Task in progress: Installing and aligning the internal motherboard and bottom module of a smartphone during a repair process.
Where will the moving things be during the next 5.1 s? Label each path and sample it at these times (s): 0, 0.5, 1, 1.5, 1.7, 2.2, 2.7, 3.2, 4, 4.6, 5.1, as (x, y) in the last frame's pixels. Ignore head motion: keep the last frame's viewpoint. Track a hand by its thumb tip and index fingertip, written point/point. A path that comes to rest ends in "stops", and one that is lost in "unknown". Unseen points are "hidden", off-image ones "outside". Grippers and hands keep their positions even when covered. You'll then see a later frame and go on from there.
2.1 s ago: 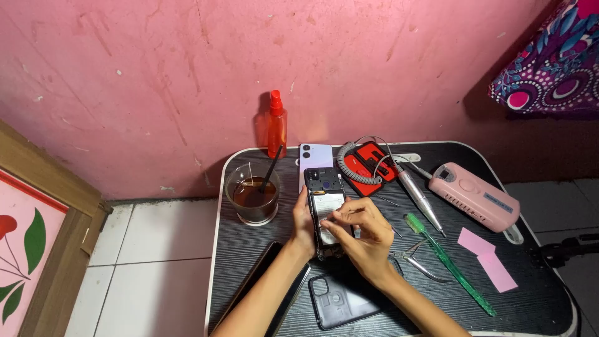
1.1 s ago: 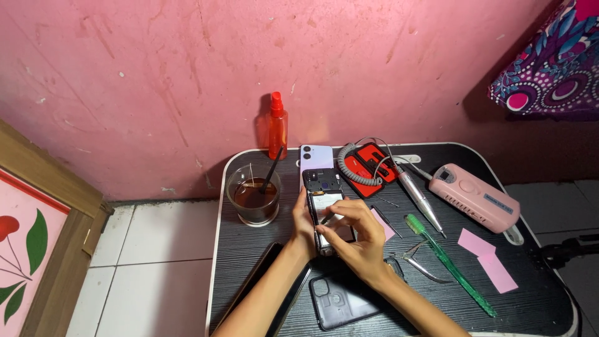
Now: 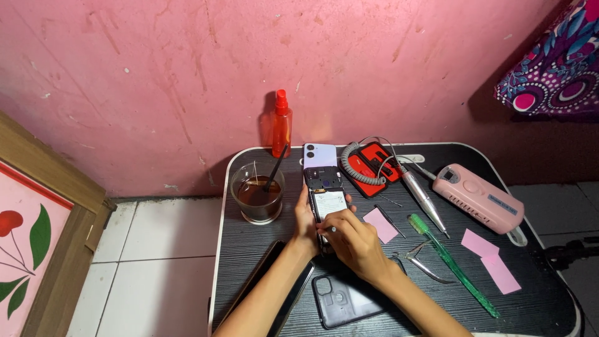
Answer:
small black precision screwdriver: (328, 229) (391, 231) (385, 285) (358, 228) (331, 215) (339, 223) (337, 225) (335, 226) (335, 230) (332, 228) (336, 224)
right hand: (326, 229)/(324, 225) (379, 237)/(379, 235) (378, 290)/(379, 281) (351, 238)/(354, 216) (325, 225)/(330, 197) (334, 234)/(341, 210) (330, 237)/(340, 212) (328, 237)/(338, 215) (332, 235)/(339, 221) (326, 241)/(338, 219) (340, 228)/(343, 210)

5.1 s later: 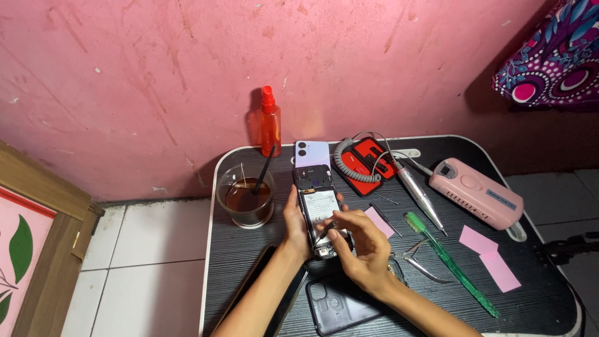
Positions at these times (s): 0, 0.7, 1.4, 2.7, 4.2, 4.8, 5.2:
opened black smartphone with exposed battery: (320, 211) (319, 211) (319, 210) (321, 210) (342, 223) stops
small black precision screwdriver: (327, 229) (327, 237) (330, 232) (312, 256) (370, 165) (373, 168) (368, 171)
left hand: (294, 184)/(335, 191) (293, 186)/(331, 185) (293, 185)/(334, 186) (296, 182)/(338, 188) (353, 193)/(358, 205) (353, 196)/(351, 208) (346, 197)/(344, 208)
right hand: (332, 233)/(334, 214) (332, 241)/(336, 226) (329, 241)/(337, 219) (311, 270)/(310, 260) (369, 168)/(389, 141) (369, 172)/(385, 150) (361, 178)/(370, 163)

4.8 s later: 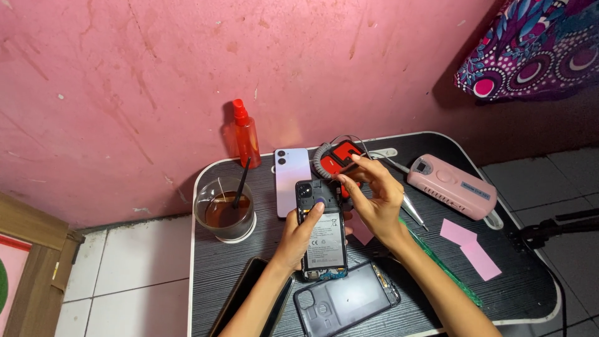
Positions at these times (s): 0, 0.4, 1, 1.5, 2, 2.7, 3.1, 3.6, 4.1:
small black precision screwdriver: (344, 172) (339, 176) (326, 181) (337, 180) (342, 181) (341, 183) (342, 186) (343, 183) (344, 181)
left hand: (329, 201)/(329, 212) (324, 202)/(324, 213) (314, 199)/(311, 213) (324, 190)/(323, 203) (327, 198)/(324, 211) (324, 199)/(319, 210) (336, 205)/(333, 217) (335, 202)/(328, 213) (330, 202)/(322, 212)
right hand: (342, 176)/(354, 154) (334, 183)/(339, 168) (333, 185)/(332, 178) (329, 191)/(338, 174) (338, 180)/(341, 172) (340, 179)/(339, 171) (339, 180)/(345, 171) (338, 181)/(346, 172) (341, 176)/(341, 168)

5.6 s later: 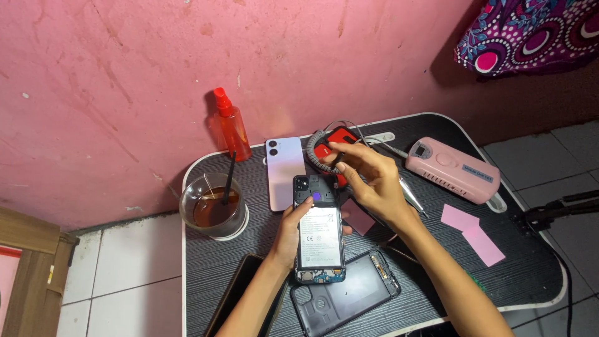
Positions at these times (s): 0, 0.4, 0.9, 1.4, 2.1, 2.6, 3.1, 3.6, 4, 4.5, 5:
opened black smartphone with exposed battery: (318, 229) (320, 231) (317, 230) (317, 232) (317, 232) (317, 231) (314, 228) (322, 239) (327, 239) stops
small black precision screwdriver: (336, 164) (342, 158) (348, 158) (353, 154) (355, 152) (353, 152) (347, 160) (374, 150) (375, 158) (373, 182) (373, 185)
left hand: (319, 199)/(328, 204) (313, 201)/(342, 209) (290, 192)/(339, 199) (298, 190)/(338, 203) (296, 192)/(334, 199) (298, 191)/(334, 193) (287, 193)/(333, 197) (314, 210)/(343, 212) (337, 216)/(349, 215) stops
right hand: (334, 164)/(329, 143) (342, 160)/(341, 135) (338, 184)/(334, 142) (336, 214)/(334, 183) (334, 211)/(331, 180) (333, 210)/(329, 178) (351, 168)/(334, 144) (370, 155)/(369, 134) (373, 165)/(362, 163) (373, 188)/(384, 167) (369, 189)/(376, 176)

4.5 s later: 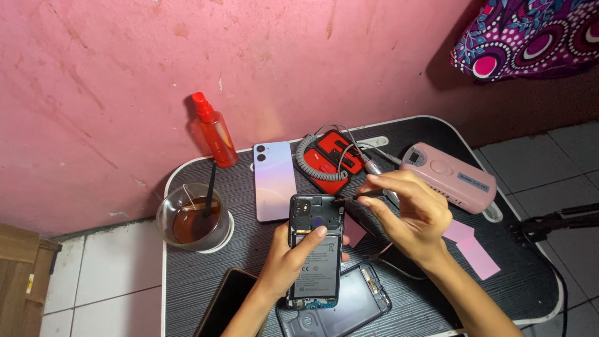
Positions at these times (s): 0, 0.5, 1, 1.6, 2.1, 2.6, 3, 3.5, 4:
opened black smartphone with exposed battery: (314, 252) (316, 252) (315, 253) (314, 254) (319, 256) (321, 256) (323, 258) (325, 260) (319, 255)
small black precision screwdriver: (360, 196) (360, 199) (344, 206) (347, 203) (358, 204) (358, 200) (355, 198) (358, 201) (392, 163)
left hand: (326, 228)/(337, 231) (326, 228)/(337, 230) (327, 229)/(337, 235) (328, 231)/(337, 234) (331, 231)/(334, 232) (332, 230)/(343, 239) (336, 232)/(339, 244) (336, 234)/(346, 231) (328, 228)/(341, 228)
right hand: (360, 202)/(372, 179) (355, 203)/(363, 189) (352, 211)/(350, 205) (353, 210)/(354, 203) (352, 207)/(368, 185) (352, 208)/(370, 198) (358, 201)/(363, 191) (348, 215)/(370, 198) (396, 156)/(402, 133)

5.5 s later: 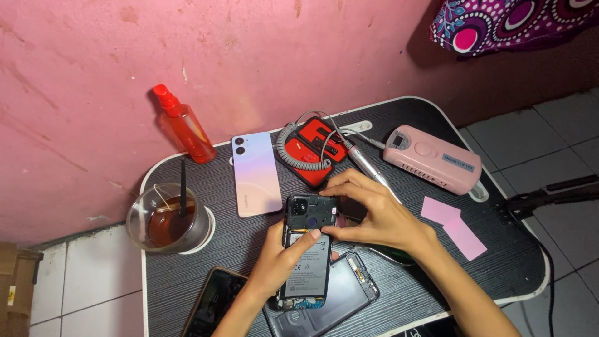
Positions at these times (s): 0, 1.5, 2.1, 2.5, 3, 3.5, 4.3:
opened black smartphone with exposed battery: (306, 252) (309, 267) (310, 265) (308, 261) (307, 261) (305, 254) (303, 251)
left hand: (319, 230)/(325, 220) (321, 247)/(336, 234) (323, 245)/(337, 227) (322, 242)/(331, 232) (322, 243)/(331, 228) (316, 225)/(322, 215) (309, 220)/(315, 215)
right hand: (324, 231)/(320, 195) (340, 224)/(335, 217) (338, 221)/(334, 219) (332, 217)/(329, 217) (331, 217)/(331, 215) (328, 212)/(327, 209) (321, 202)/(317, 200)

